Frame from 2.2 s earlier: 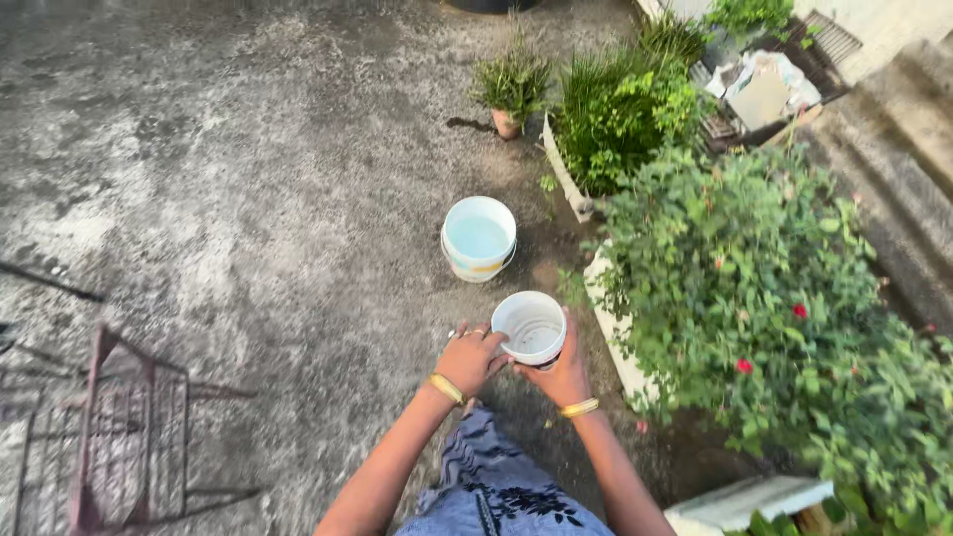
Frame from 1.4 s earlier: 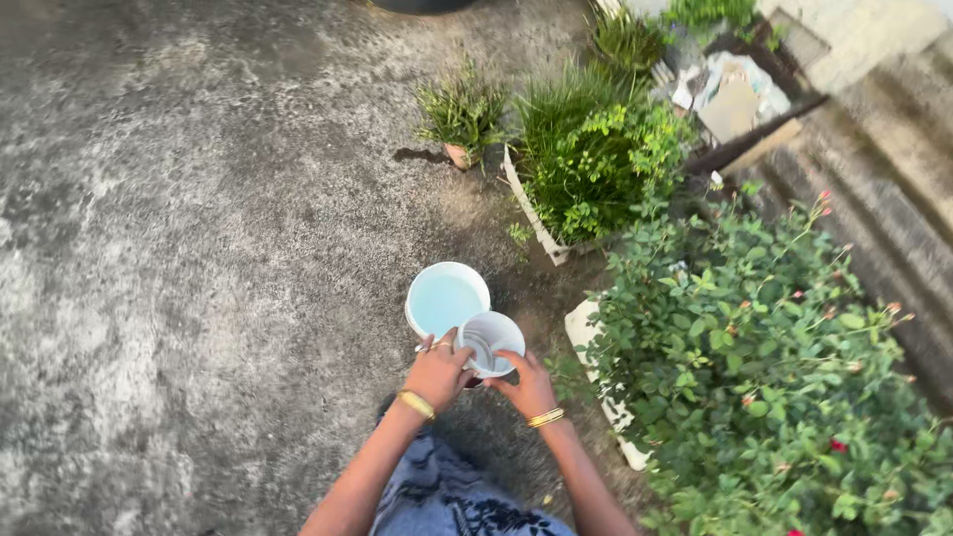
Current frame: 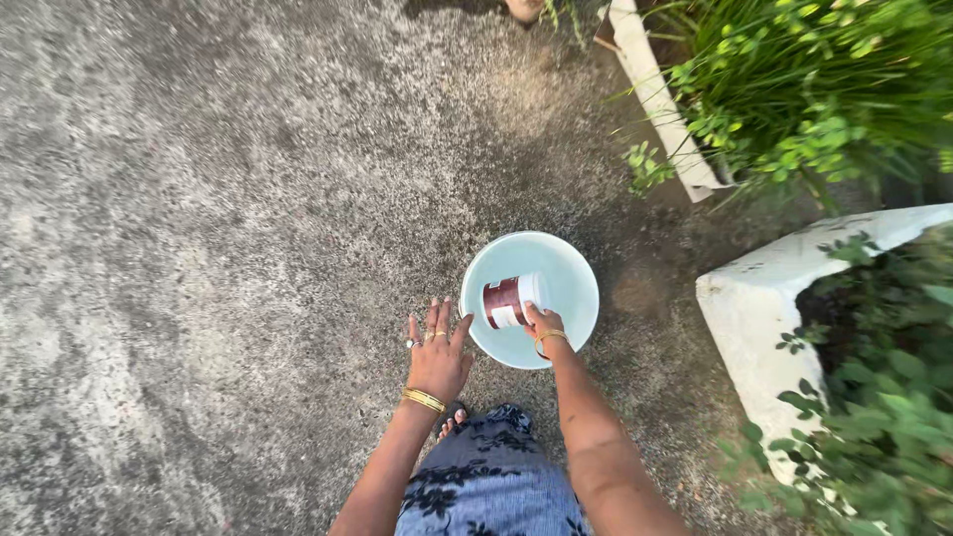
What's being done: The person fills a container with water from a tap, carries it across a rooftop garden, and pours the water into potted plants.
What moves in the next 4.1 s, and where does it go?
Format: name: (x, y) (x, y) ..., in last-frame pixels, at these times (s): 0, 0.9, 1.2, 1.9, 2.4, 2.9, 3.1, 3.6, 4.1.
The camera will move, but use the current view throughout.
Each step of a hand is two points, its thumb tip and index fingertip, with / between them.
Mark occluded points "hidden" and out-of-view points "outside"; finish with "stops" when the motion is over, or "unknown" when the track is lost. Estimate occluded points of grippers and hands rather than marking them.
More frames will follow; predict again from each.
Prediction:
small white plastic tub with maroon label: (515, 301) (530, 293) (543, 316) (707, 460) outside outside outside outside outside
left hand: (469, 358)/(468, 314) (477, 359)/(481, 325) (502, 386)/(508, 334) (642, 513)/(647, 485) outside outside outside outside outside
right hand: (525, 294)/(527, 308) (518, 311)/(529, 305) (539, 346)/(546, 341) outside/(737, 531) outside outside outside outside outside

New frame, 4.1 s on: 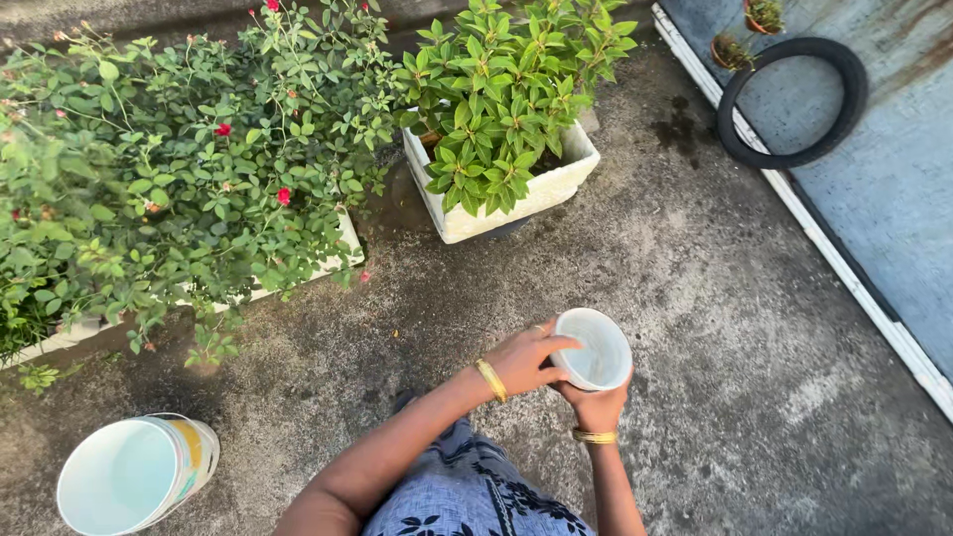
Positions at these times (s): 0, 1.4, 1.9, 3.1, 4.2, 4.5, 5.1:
small white plastic tub with maroon label: (590, 350) (595, 34) outside outside outside outside outside
left hand: (563, 381)/(578, 345) (510, 60)/(509, 63) (510, 23)/(513, 29) outside (482, 66)/(479, 67) (493, 85)/(496, 87) (558, 59)/(558, 59)
right hand: (556, 378)/(608, 350) (590, 65)/(615, 11) outside outside outside (558, 17)/outside (607, 16)/outside

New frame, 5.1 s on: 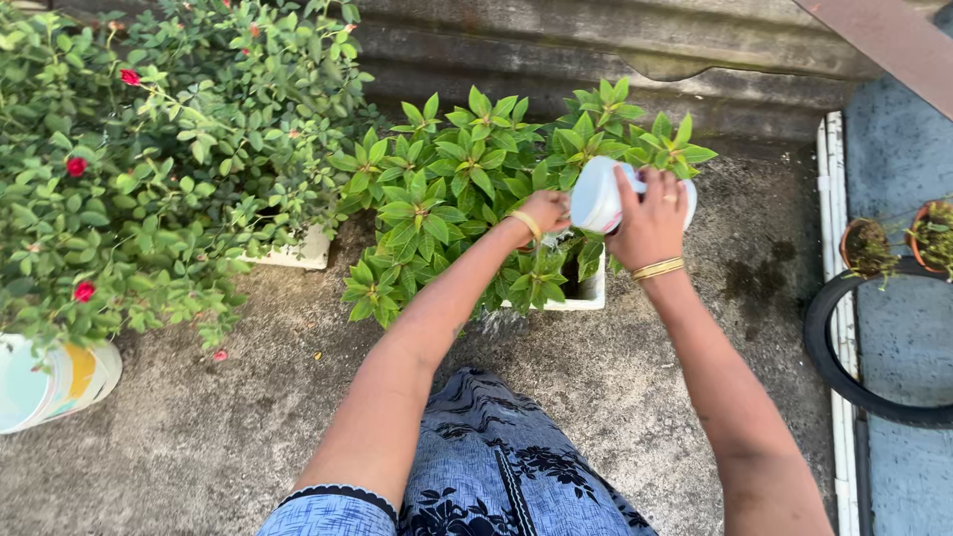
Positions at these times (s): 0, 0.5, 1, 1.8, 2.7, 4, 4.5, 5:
small white plastic tub with maroon label: (625, 198) (669, 152) (554, 185) (561, 232) (401, 335) (48, 521) outside outside
left hand: (568, 208)/(575, 202) (544, 182)/(546, 164) (394, 205)/(394, 184) (303, 309)/(294, 286) (311, 383)/(282, 323) outside outside outside
right hand: (613, 227)/(619, 168) (652, 184)/(673, 124) (552, 208)/(533, 157) (554, 247)/(540, 197) (372, 372)/(419, 303) outside/(46, 475) (39, 492)/outside outside

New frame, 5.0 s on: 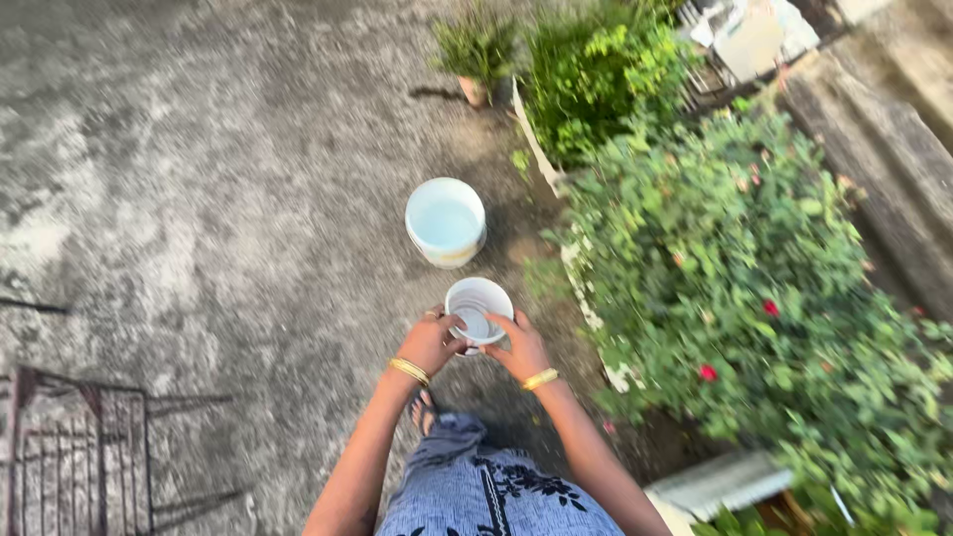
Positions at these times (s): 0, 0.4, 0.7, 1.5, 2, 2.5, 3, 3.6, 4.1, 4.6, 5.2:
small white plastic tub with maroon label: (478, 313) (430, 226) (421, 190) (443, 200) (445, 232) (447, 241) (451, 218) (448, 170) (451, 125) (493, 175) (543, 307)
left hand: (466, 344)/(462, 328) (415, 254)/(414, 235) (405, 215)/(406, 197) (401, 195)/(399, 166) (400, 213)/(402, 192) (402, 224)/(401, 207) (407, 225)/(408, 205) (428, 183)/(439, 156) (432, 147)/(430, 136) (460, 174)/(463, 161) (499, 274)/(539, 273)
right hand: (483, 350)/(488, 314) (432, 262)/(437, 239) (427, 224)/(427, 204) (437, 200)/(455, 201) (446, 225)/(459, 236) (452, 231)/(461, 240) (445, 227)/(451, 225) (444, 192)/(451, 190) (448, 152)/(455, 144) (457, 200)/(531, 198) (503, 297)/(552, 334)

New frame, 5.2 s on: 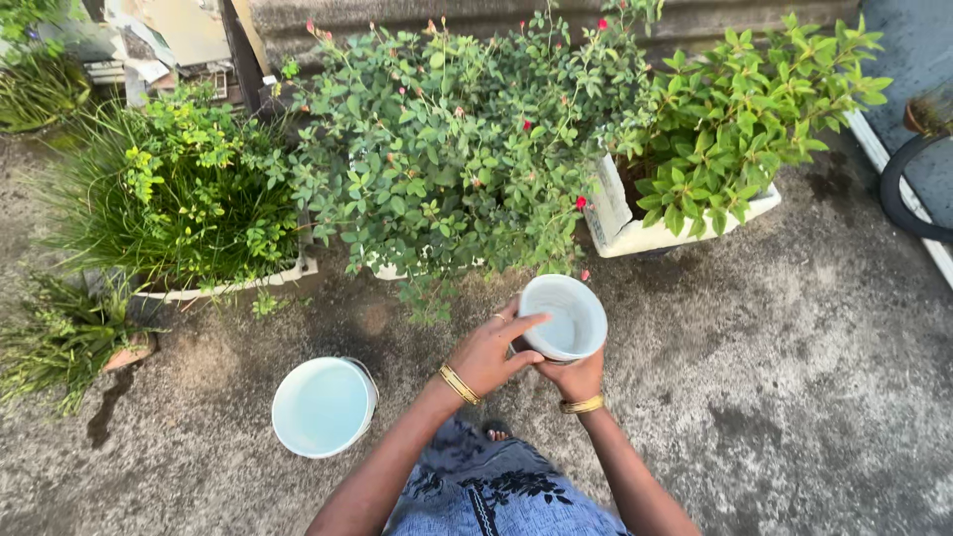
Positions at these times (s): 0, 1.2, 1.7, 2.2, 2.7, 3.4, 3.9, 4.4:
small white plastic tub with maroon label: (561, 319) (580, 6) outside (590, 20) outside outside outside (516, 31)
left hand: (538, 359)/(541, 318) (494, 86)/(488, 88) (511, 89)/(508, 94) (530, 103)/(519, 104) (451, 104)/(448, 96) (456, 84)/(450, 101) (496, 70)/(484, 75) (377, 121)/(351, 103)
right hand: (531, 357)/(571, 313) (586, 41)/outside (591, 23)/outside (599, 42)/outside (523, 12)/outside (517, 17)/outside (545, 26)/outside (509, 72)/(536, 7)

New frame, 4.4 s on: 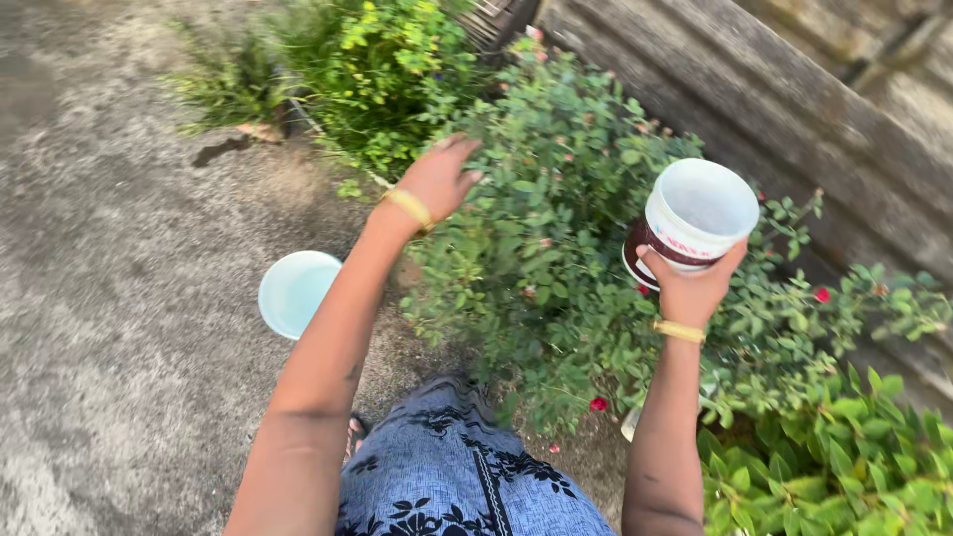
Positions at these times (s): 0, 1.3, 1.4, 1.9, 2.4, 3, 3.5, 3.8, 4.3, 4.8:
small white plastic tub with maroon label: (691, 223) (116, 369) (123, 371) (228, 341) (351, 309) (388, 303) (416, 300) (424, 302) (431, 316) (414, 324)
left hand: (477, 176)/(474, 140) (98, 416)/(88, 396) (105, 416)/(92, 397) (207, 376)/(193, 357) (332, 345)/(322, 323) (373, 339)/(361, 318) (399, 335)/(389, 315) (409, 338)/(398, 315) (419, 349)/(408, 328) (405, 359)/(393, 339)
right hand: (641, 250)/(738, 222) (141, 421)/(153, 321) (158, 420)/(160, 326) (523, 259)/(538, 241) (553, 223)/(563, 215) (585, 240)/(583, 242) (609, 274)/(614, 258) (593, 298)/(589, 308) (541, 296)/(537, 290) (523, 280)/(520, 281)

